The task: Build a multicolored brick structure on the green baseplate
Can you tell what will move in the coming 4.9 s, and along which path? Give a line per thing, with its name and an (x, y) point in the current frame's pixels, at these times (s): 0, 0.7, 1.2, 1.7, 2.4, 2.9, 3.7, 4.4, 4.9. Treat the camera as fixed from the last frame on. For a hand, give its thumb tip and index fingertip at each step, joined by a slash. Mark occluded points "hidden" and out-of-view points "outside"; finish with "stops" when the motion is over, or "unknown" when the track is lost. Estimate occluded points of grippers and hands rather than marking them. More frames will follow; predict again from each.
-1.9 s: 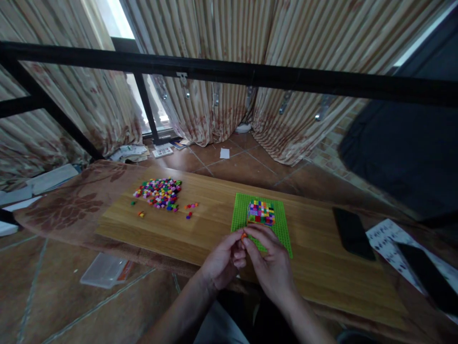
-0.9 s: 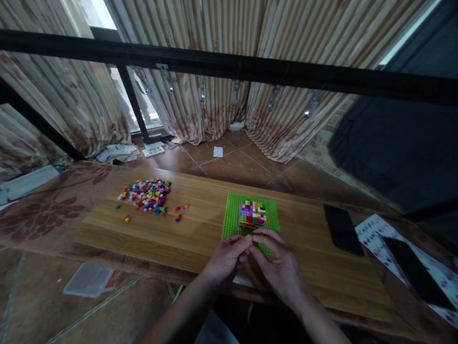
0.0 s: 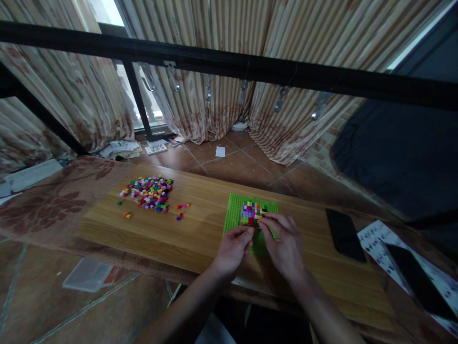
orange brick: (258, 221) (257, 220) (257, 220) (254, 229) (250, 242) (254, 236) (255, 218) hidden hidden
purple brick: (178, 218) (178, 218) (178, 218) (178, 218) (178, 218) (178, 218) (178, 218) (178, 218) (197, 229)
left hand: (257, 228)/(257, 235) (260, 235)/(261, 220) (261, 235)/(262, 222) (248, 232)/(248, 236) (251, 239)/(251, 235) (255, 236)/(255, 230) (255, 237)/(255, 219) (213, 237)/(213, 223) (183, 219)/(184, 218)
right hand: (263, 225)/(257, 221) (264, 226)/(257, 221) (263, 227)/(257, 221) (254, 248)/(250, 240) (253, 246)/(249, 241) (258, 240)/(254, 236) (261, 225)/(256, 217) (263, 231)/(257, 218) (234, 254)/(228, 246)

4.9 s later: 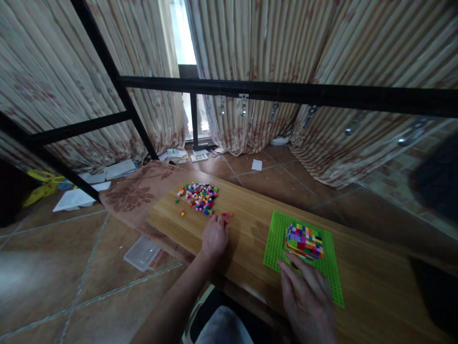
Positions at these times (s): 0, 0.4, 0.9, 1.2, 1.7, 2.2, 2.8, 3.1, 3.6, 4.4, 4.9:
purple brick: (242, 238) (260, 253) (291, 279) (297, 277) (311, 250) (310, 247) hidden hidden hidden hidden hidden
small coral brick: hidden hidden hidden hidden hidden hidden hidden hidden (302, 261) (308, 245) (305, 244)
left hand: (227, 225)/(227, 224) (257, 246)/(254, 252) (300, 269)/(294, 277) (307, 267)/(303, 279) (309, 257)/(309, 256) (311, 267)/(312, 248) (305, 260)/(303, 250) (301, 254)/(298, 260) (309, 265)/(306, 259) (301, 262)/(302, 244) (306, 268)/(309, 248)
right hand: (284, 275)/(277, 264) (279, 277)/(271, 266) (300, 278)/(294, 270) (307, 279)/(302, 269) (317, 256)/(312, 249) (316, 252)/(311, 246) (314, 256)/(306, 247) (327, 262)/(318, 248) (312, 273)/(303, 261) (314, 251)/(306, 244) (313, 248)/(306, 245)

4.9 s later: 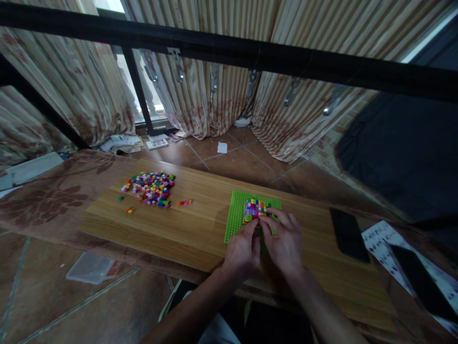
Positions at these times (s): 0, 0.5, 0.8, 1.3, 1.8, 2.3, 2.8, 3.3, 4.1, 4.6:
orange brick: (186, 203) (186, 203) (186, 203) (186, 203) (197, 212) (211, 225) (229, 242) (231, 243) hidden hidden
left hand: (258, 240)/(261, 221) (257, 238)/(260, 223) (251, 235)/(252, 218) (221, 228)/(222, 215) (189, 204)/(193, 202) (193, 205)/(197, 206) (233, 234)/(235, 231) (238, 230)/(243, 229) (248, 215)/(257, 211) (251, 218)/(254, 210)
right hand: (264, 221)/(259, 219) (263, 223)/(259, 220) (264, 226)/(260, 219) (266, 230)/(262, 218) (254, 248)/(247, 238) (245, 245)/(236, 238) (233, 230)/(225, 227) (270, 209)/(263, 207) (261, 205)/(258, 206) (257, 211)/(253, 208)

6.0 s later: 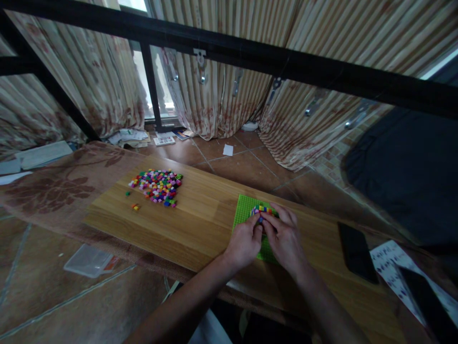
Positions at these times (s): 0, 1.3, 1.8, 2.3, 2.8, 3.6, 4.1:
red brick: hidden hidden hidden (243, 243) (251, 242) (261, 216) (261, 219)
left hand: (260, 227)/(264, 215) (262, 228)/(267, 214) (244, 222)/(248, 222) (234, 220)/(255, 227) (252, 240)/(252, 248) (256, 223)/(260, 218) (262, 229)/(266, 219)
right hand: (266, 221)/(258, 213) (265, 226)/(260, 213) (265, 225)/(260, 216) (252, 246)/(243, 235) (255, 246)/(250, 237) (265, 218)/(261, 216) (268, 224)/(263, 218)

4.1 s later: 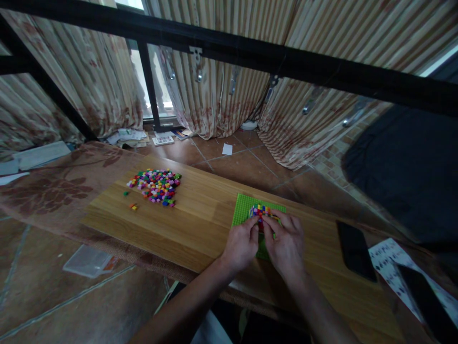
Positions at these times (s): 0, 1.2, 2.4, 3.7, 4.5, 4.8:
orange brick: hidden (237, 253) (256, 248) (261, 213) (260, 217) hidden
left hand: (260, 228)/(264, 218) (239, 228)/(250, 235) (259, 245)/(254, 257) (259, 213)/(255, 211) (258, 226)/(264, 219) (257, 228)/(263, 219)
right hand: (266, 222)/(261, 217) (255, 249)/(248, 241) (259, 250)/(255, 243) (276, 233)/(271, 228) (265, 221)/(262, 216) (265, 226)/(259, 218)

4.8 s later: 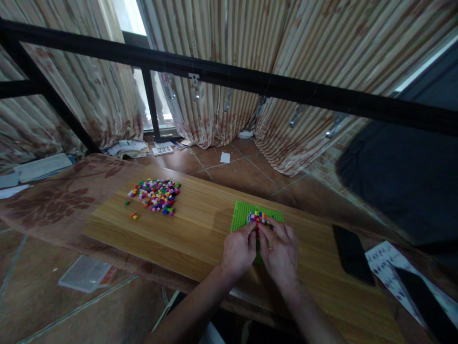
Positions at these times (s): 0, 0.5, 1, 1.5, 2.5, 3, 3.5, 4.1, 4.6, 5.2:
pink brick: hidden hidden hidden (257, 250) (259, 226) (260, 226) hidden hidden hidden hidden
left hand: (255, 233)/(261, 224) (243, 230)/(245, 229) (234, 236)/(252, 245) (252, 246)/(253, 250) (256, 242)/(261, 228) (257, 245)/(262, 226) (254, 249)/(260, 230) (167, 224)/(161, 213) (176, 214)/(176, 210) (181, 229)/(183, 225)
right hand: (263, 232)/(256, 224) (263, 239)/(258, 228) (239, 273)/(232, 268) (260, 254)/(258, 242) (263, 229)/(259, 227) (267, 235)/(261, 227) (267, 238)/(260, 230) (235, 288)/(229, 277) unknown

